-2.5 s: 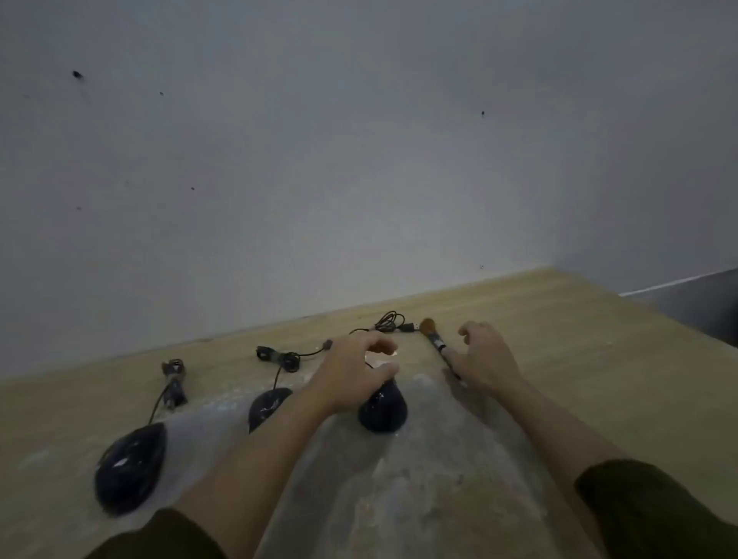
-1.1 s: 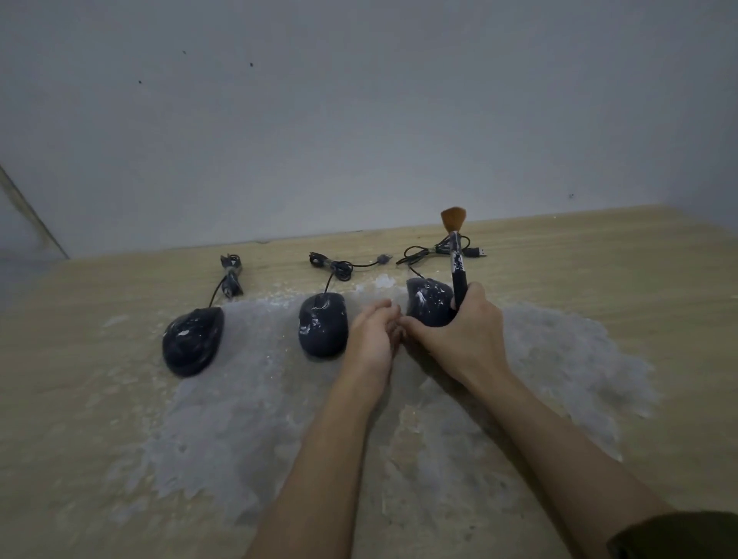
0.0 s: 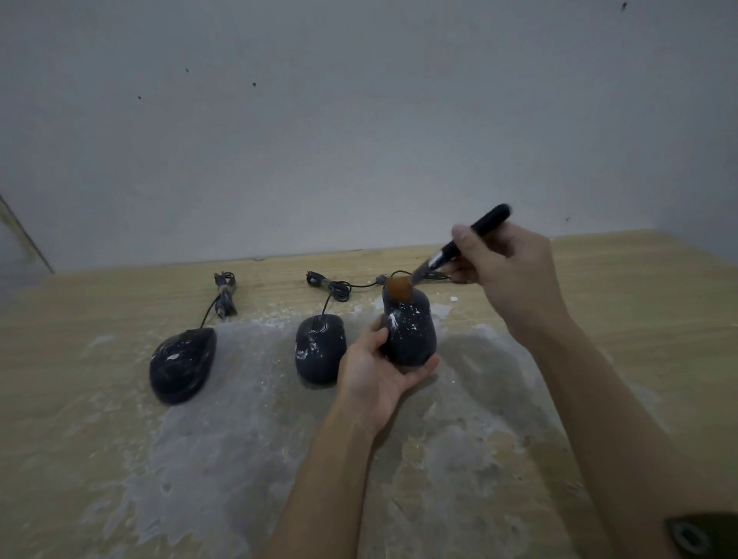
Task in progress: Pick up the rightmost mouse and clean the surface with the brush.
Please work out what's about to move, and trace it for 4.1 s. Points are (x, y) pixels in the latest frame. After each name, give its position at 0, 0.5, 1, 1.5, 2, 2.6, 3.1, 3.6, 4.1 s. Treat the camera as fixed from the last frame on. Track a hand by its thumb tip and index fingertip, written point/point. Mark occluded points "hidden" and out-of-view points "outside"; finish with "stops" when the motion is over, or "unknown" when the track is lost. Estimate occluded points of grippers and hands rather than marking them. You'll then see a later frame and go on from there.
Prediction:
black wired mouse: (408, 328) (409, 328) (405, 324) (406, 326) (395, 315) (403, 321) (393, 323) (394, 325) (400, 328)
black-handled brush with orange bristles: (449, 251) (440, 259) (452, 249) (436, 285) (438, 312) (484, 242) (465, 247) (444, 265) (445, 271)
left hand: (391, 330)/(406, 310) (393, 329)/(408, 308) (389, 325)/(404, 312) (390, 327)/(403, 312) (380, 320)/(399, 308) (375, 305)/(403, 294) (386, 307)/(396, 297) (383, 307)/(397, 298) (393, 309)/(406, 301)
right hand: (453, 226)/(453, 239) (448, 232)/(443, 244) (448, 228)/(448, 240) (436, 262)/(433, 271) (434, 280)/(433, 293) (510, 204)/(494, 225) (453, 238)/(468, 230) (431, 259)/(444, 249) (431, 264)/(441, 258)

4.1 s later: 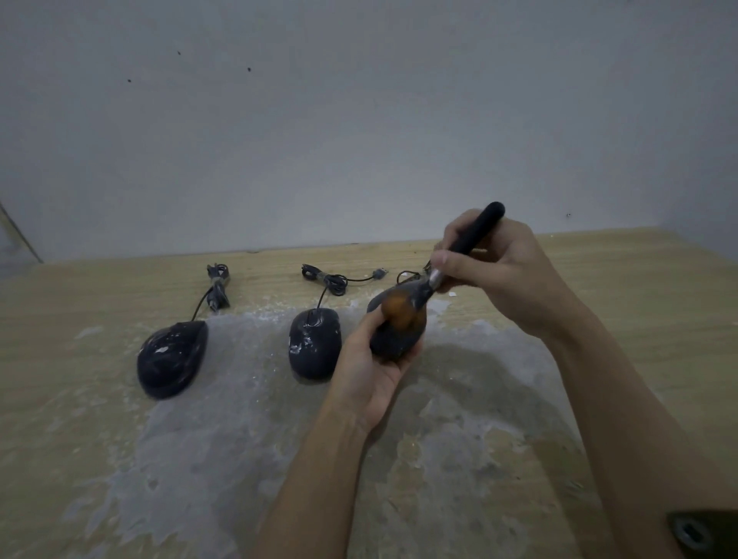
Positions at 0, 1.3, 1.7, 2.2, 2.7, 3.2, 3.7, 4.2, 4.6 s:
black wired mouse: (397, 323) (381, 303) (384, 298) (397, 304) (396, 293) (392, 284) (397, 280) (399, 288) (405, 281)
black-handled brush with orange bristles: (444, 264) (428, 287) (463, 248) (466, 248) (452, 236) (451, 228) (461, 229) (459, 235) (530, 205)
left hand: (390, 303)/(403, 295) (380, 285)/(382, 277) (387, 287)/(383, 267) (411, 308)/(392, 264) (424, 310)/(360, 247) (406, 306)/(393, 248) (407, 303)/(397, 244) (409, 305)/(398, 249) (429, 303)/(413, 260)
right hand: (430, 257)/(441, 251) (413, 293)/(416, 287) (448, 252)/(454, 242) (454, 236)/(462, 234) (429, 231)/(437, 231) (429, 216)/(439, 214) (443, 214)/(453, 216) (441, 217)/(447, 223) (510, 177)/(514, 187)

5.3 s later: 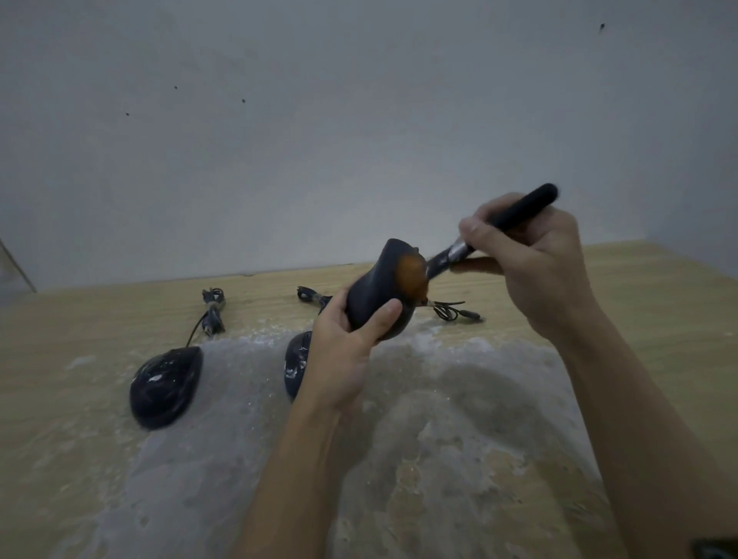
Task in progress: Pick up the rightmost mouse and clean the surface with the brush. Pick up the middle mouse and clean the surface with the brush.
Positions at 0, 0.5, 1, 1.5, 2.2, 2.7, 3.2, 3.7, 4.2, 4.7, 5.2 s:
black wired mouse: (384, 290) (385, 294) (384, 292) (384, 295) (394, 303) (385, 304) (392, 319) (407, 322) (427, 344) (426, 366) (441, 363)
black-handled brush with orange bristles: (475, 236) (451, 229) (437, 235) (458, 236) (472, 225) (433, 294) (483, 255) (457, 289) (462, 302) (477, 312) (490, 290)
left hand: (408, 307)/(390, 275) (409, 309)/(387, 262) (399, 311)/(382, 257) (389, 289)/(379, 258) (386, 298)/(382, 278) (367, 297)/(378, 287) (376, 314)/(375, 288) (385, 313)/(393, 293) (406, 327)/(421, 312) (416, 332)/(411, 344) (444, 373)/(426, 318)
right hand: (460, 220)/(467, 228) (424, 219)/(432, 221) (414, 219)/(422, 227) (439, 223)/(443, 224) (453, 213)/(457, 213) (417, 293)/(422, 296) (466, 249)/(467, 250) (440, 271)/(434, 282) (440, 288)/(439, 282) (453, 280)/(442, 278) (471, 250)/(472, 270)

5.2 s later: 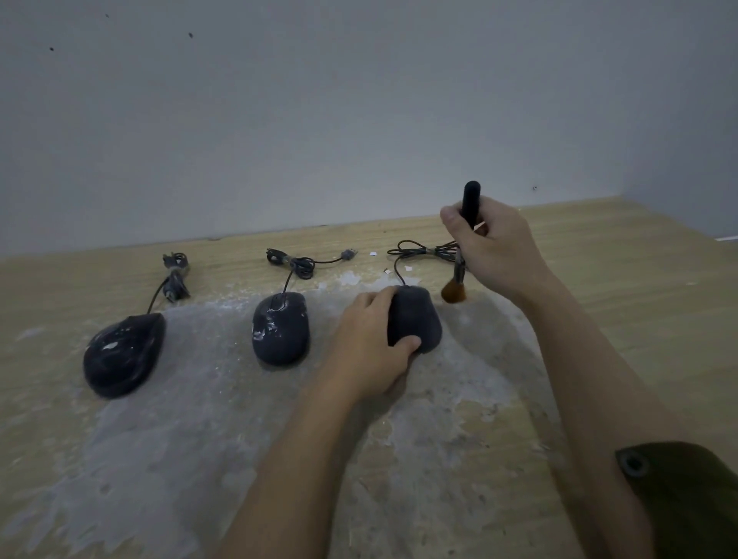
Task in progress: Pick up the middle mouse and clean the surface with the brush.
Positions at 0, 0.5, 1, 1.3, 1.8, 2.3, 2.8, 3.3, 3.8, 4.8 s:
black wired mouse: (414, 319) (378, 334) stops
black wired mouse: (280, 328) (280, 328) (280, 328) (244, 323) (234, 311) (237, 313) (217, 303) (204, 295) (201, 303) (195, 293)
black-handled brush with orange bristles: (464, 242) (420, 225) (339, 241) (288, 274) (264, 267) (265, 269) (295, 261) (309, 251) (300, 245) (288, 227)
left hand: (417, 329)/(399, 275) (337, 302)/(315, 250) (323, 348)/(238, 289) (296, 341)/(210, 278) (283, 339)/(211, 270) (284, 341)/(217, 267) (267, 328)/(204, 271) (244, 318)/(216, 275) (223, 308)/(230, 286) (263, 323)/(221, 266)
right hand: (444, 200)/(446, 222) (416, 190)/(416, 206) (344, 213)/(336, 223) (287, 253)/(281, 266) (262, 252)/(256, 262) (261, 254)/(259, 264) (295, 240)/(286, 254) (304, 228)/(298, 240) (296, 222)/(291, 238) (279, 210)/(271, 222)

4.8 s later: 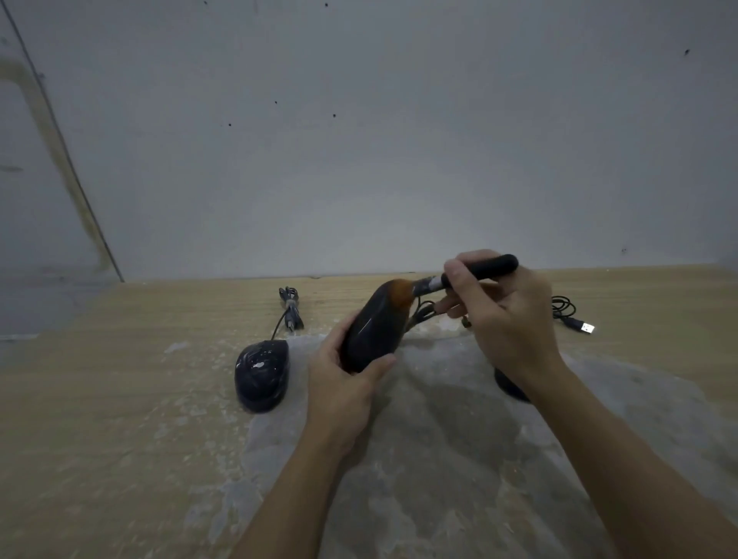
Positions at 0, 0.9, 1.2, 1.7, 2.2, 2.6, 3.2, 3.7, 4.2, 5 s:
black wired mouse: (376, 327) (364, 324) (362, 324) (360, 324) (375, 326) (368, 332) (365, 332) (376, 329) (376, 332) (381, 327)
black-handled brush with orange bristles: (452, 278) (403, 318) (406, 310) (428, 288) (458, 277) (431, 296) (423, 300) (459, 281) (430, 290) (438, 287)
left hand: (400, 359)/(374, 305) (371, 348)/(352, 295) (373, 349)/(351, 300) (371, 349)/(350, 297) (375, 357)/(367, 301) (365, 360)/(362, 302) (375, 355)/(363, 307) (383, 355)/(376, 308) (350, 322)/(375, 320) (360, 332)/(378, 324)
right hand: (445, 263)/(437, 273) (397, 296)/(392, 304) (402, 289)/(394, 298) (418, 282)/(413, 286) (451, 267)/(442, 271) (431, 278)/(424, 281) (416, 285)/(413, 290) (452, 273)/(448, 271) (430, 286)/(421, 277) (432, 280)/(424, 282)

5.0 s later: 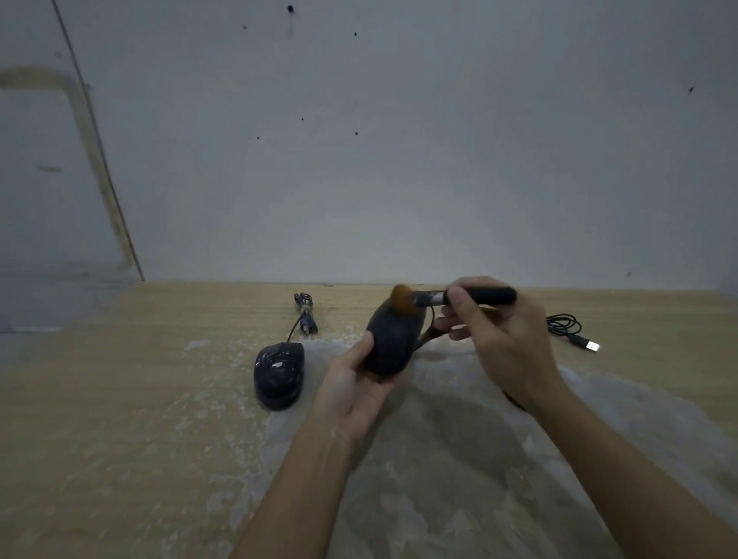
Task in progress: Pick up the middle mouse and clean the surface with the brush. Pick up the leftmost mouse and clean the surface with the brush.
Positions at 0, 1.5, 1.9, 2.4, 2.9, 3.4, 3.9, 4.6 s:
black wired mouse: (394, 334) (380, 337) (399, 354) (403, 401) (392, 391) (358, 398) stops
black wired mouse: (279, 375) (279, 375) (279, 375) (279, 375) (279, 375) (257, 381) (258, 364) (246, 364)
black-handled brush with orange bristles: (454, 297) (452, 292) (451, 286) (434, 335) (430, 327) (317, 340) (318, 335) (288, 317)
left hand: (374, 337)/(391, 331) (377, 337)/(374, 315) (376, 368)/(391, 332) (351, 339)/(355, 307) (310, 338)/(316, 304) (234, 357)/(246, 345) (234, 352)/(255, 358) (253, 368)/(257, 339)
right hand: (448, 290)/(441, 292) (435, 292)/(425, 286) (387, 334)/(424, 311) (387, 381)/(413, 352) (374, 361)/(409, 338) (255, 390)/(296, 356) (257, 371)/(292, 344) (288, 297)/(280, 279)

